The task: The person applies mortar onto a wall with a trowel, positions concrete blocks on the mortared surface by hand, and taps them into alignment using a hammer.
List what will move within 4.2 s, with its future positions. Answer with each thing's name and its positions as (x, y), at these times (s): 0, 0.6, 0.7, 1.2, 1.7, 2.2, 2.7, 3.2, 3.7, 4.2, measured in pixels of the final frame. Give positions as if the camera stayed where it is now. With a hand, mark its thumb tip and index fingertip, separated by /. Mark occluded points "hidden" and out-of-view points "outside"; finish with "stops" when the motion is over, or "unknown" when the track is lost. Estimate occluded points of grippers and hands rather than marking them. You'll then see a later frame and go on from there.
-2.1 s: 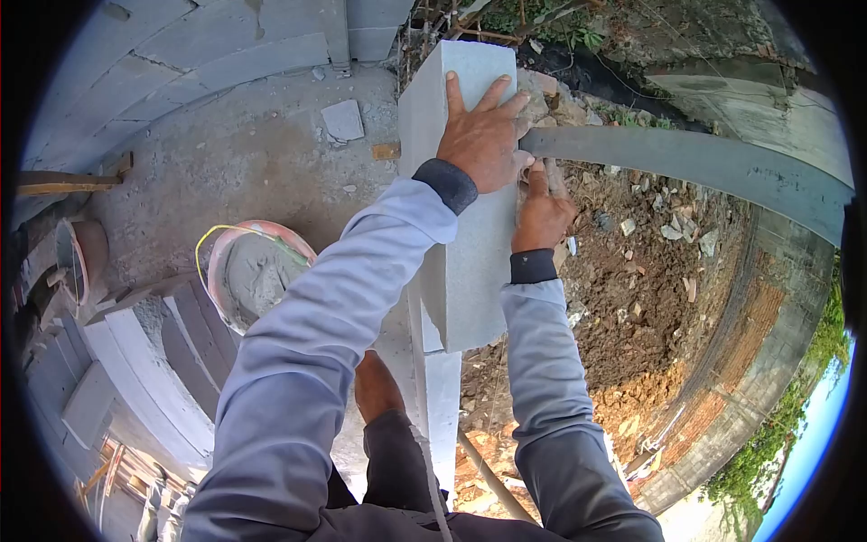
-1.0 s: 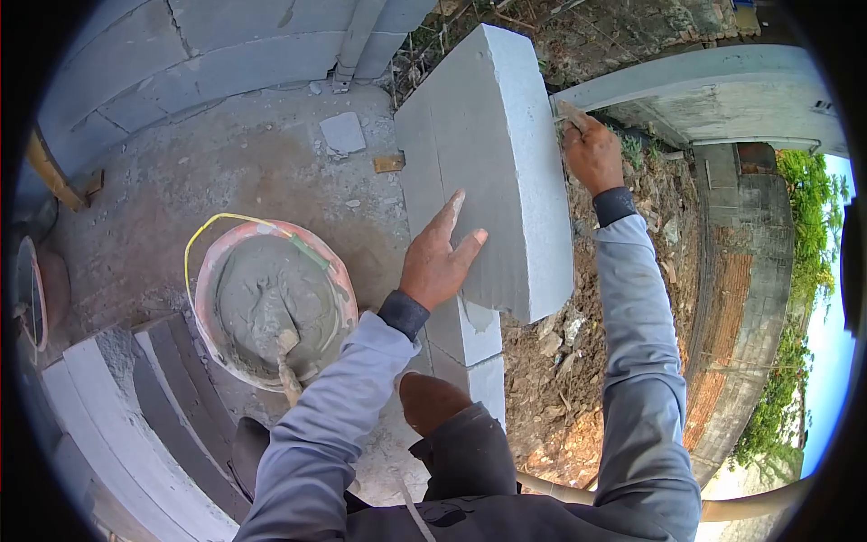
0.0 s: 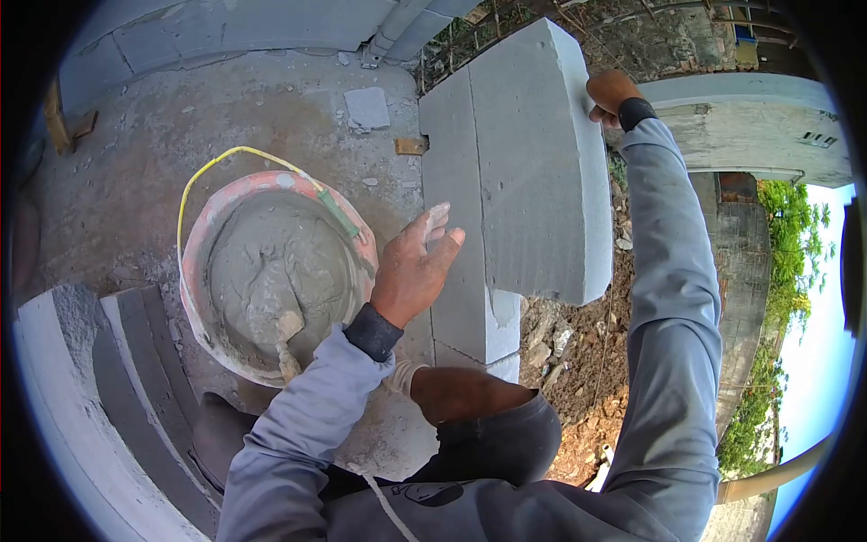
left hand: (459, 234)/(438, 208) (442, 238)/(431, 218) (439, 236)/(428, 218) (434, 237)/(426, 221) (507, 262)/(487, 228) (489, 298)/(473, 264) (250, 477)/(238, 439) unknown
right hand: (596, 87)/(593, 100) (587, 86)/(585, 96) (586, 80)/(583, 93) (582, 75)/(579, 90) (702, 219)/(683, 211) (634, 251)/(609, 242) (290, 401)/(296, 386) outside outside outside

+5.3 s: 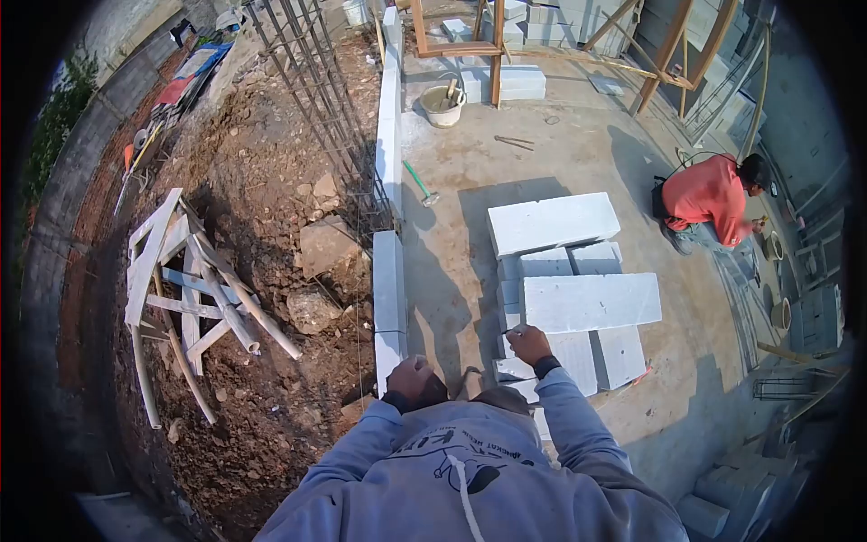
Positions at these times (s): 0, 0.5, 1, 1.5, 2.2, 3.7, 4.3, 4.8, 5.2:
hammer with green handle: (420, 184) (420, 184) (421, 183) (447, 171) (568, 310) outside outside outside outside
left hand: (431, 368)/(423, 362) (441, 217)/(431, 213) (436, 205)/(431, 196) (467, 183)/(458, 185) (598, 285)/(582, 305) outside outside outside outside
right hand: (510, 335)/(513, 337) (518, 261)/(524, 263) (504, 227)/(519, 224) (508, 212)/(515, 219) (547, 317)/(554, 326) outside outside outside outside

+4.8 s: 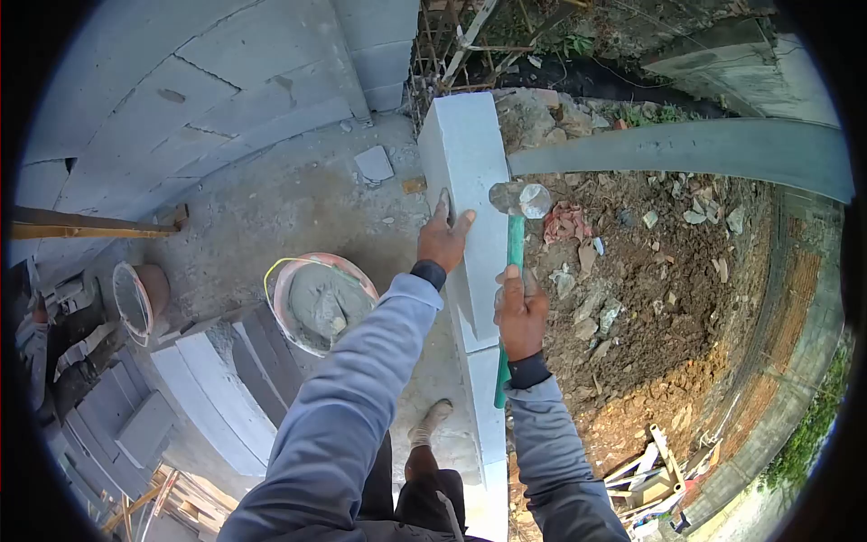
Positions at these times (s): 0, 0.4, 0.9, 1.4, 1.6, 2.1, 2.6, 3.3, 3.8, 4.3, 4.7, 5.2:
hammer with green handle: (515, 255) (512, 225) (493, 231) (490, 221) (494, 217) (491, 217) (496, 219) (498, 288) (490, 301) (443, 402) (444, 434) (412, 361)
left hand: (470, 214)/(443, 194) (472, 216)/(442, 191) (471, 217)/(442, 192) (472, 219)/(442, 191) (472, 218)/(442, 191) (469, 218)/(444, 195) (471, 216)/(442, 190) (469, 216)/(448, 193) (468, 215)/(444, 192) (439, 240)/(424, 225) (400, 408)/(401, 411) (397, 425)/(401, 425)
right hand: (511, 270)/(501, 287) (515, 234)/(501, 253) (491, 252)/(493, 265) (490, 242)/(491, 259) (495, 229)/(492, 250) (486, 235)/(484, 257) (489, 232)/(484, 252) (491, 301)/(485, 317) (486, 314)/(479, 329) (440, 409)/(442, 417) (438, 433)/(445, 434) (407, 369)/(418, 360)

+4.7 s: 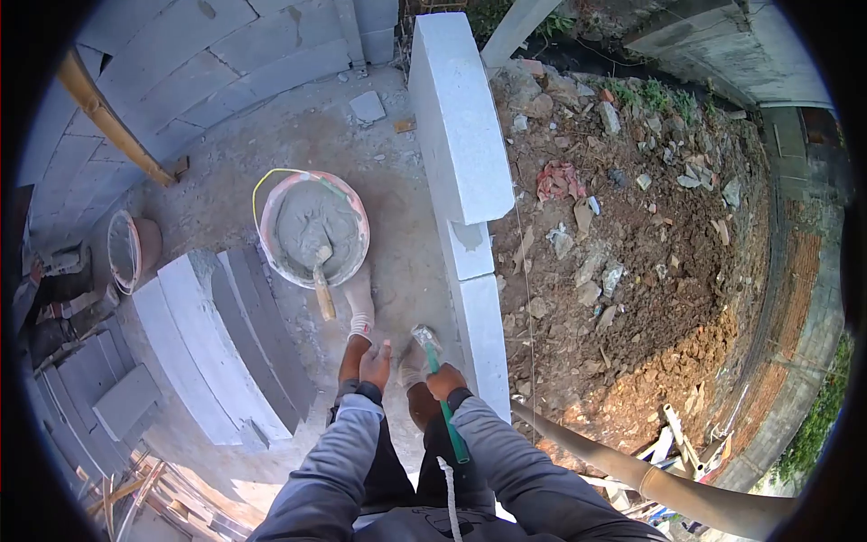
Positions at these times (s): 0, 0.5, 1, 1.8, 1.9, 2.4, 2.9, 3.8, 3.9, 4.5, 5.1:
hammer with green handle: (436, 373) (404, 296) (412, 323) stops
trowel with wooden handle: (320, 267) (320, 267) (323, 263) (332, 259) (326, 251) (352, 244) (400, 283) (494, 310) (493, 299) (502, 276) (486, 303)
left hand: (385, 343)/(388, 351) (383, 369)/(388, 372) (349, 349)/(358, 352) (337, 346)/(351, 348) (338, 343)/(351, 343) (320, 340)/(330, 329) (314, 382)/(323, 357) (398, 389)/(400, 365) (387, 389)/(388, 365) (381, 391)/(384, 370) (408, 386)/(408, 367)
right hand: (429, 373)/(438, 378) (396, 310)/(409, 299) (307, 280)/(330, 276) (327, 285)/(336, 271) (321, 274)/(331, 263) (352, 287)/(357, 273) (396, 324)/(397, 319) (487, 352)/(496, 346) (485, 337)/(494, 330) (485, 311)/(504, 303) (489, 331)/(500, 333)

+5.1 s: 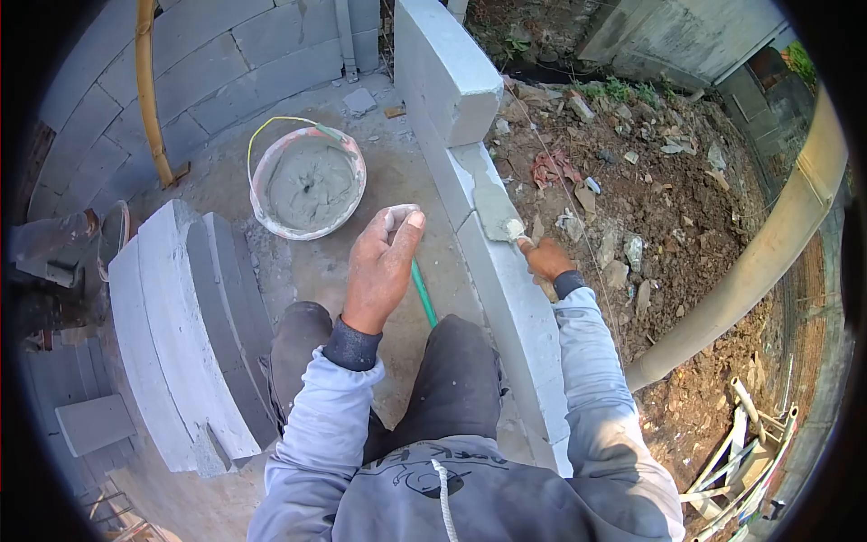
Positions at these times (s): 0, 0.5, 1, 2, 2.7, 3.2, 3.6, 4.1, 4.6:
trowel with wooden handle: (508, 226) (527, 273) (540, 336) (510, 356) (559, 357) (587, 339) (535, 355) (520, 310) (485, 278)
left hand: (416, 217)/(415, 216) (453, 235)/(445, 230) (470, 242)/(461, 238) (482, 270)/(471, 262) (483, 280)/(473, 259) (498, 295)/(490, 272) (491, 296)/(483, 274) (485, 288)/(476, 264) (474, 292)/(467, 266)
right hand: (520, 241)/(535, 255) (536, 296)/(547, 299) (544, 367)/(556, 365) (487, 369)/(501, 375) (546, 392)/(538, 396) (586, 346)/(569, 359) (531, 375)/(518, 388) (517, 335)/(503, 346) (484, 296)/(473, 311)

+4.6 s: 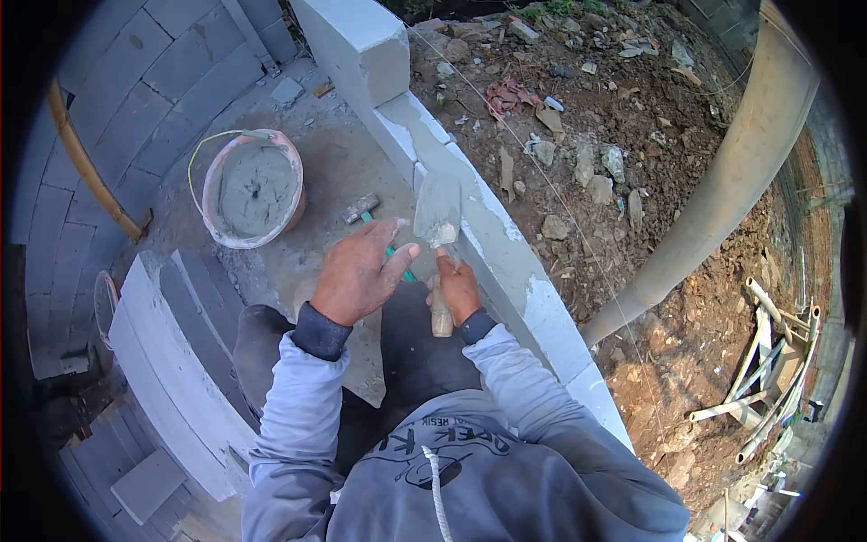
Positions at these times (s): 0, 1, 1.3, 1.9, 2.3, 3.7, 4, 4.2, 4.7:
trowel with wooden handle: (439, 230) (488, 237) (452, 263) (519, 288) (453, 240) (278, 194) (271, 187) (313, 177) (432, 136)
left hand: (409, 253)/(397, 227) (393, 251)/(378, 226) (395, 267)/(380, 241) (406, 256)/(391, 233) (348, 227)/(334, 202) (252, 225)/(246, 221) (269, 213)/(263, 214) (273, 213)/(267, 205) (296, 214)/(286, 205)
right hand: (441, 249)/(437, 268) (476, 262)/(476, 273) (451, 289)/(460, 300) (526, 316)/(536, 316) (463, 286)/(482, 274) (294, 225)/(305, 216) (286, 211)/(289, 214) (334, 208)/(337, 211) (443, 180)/(456, 159)

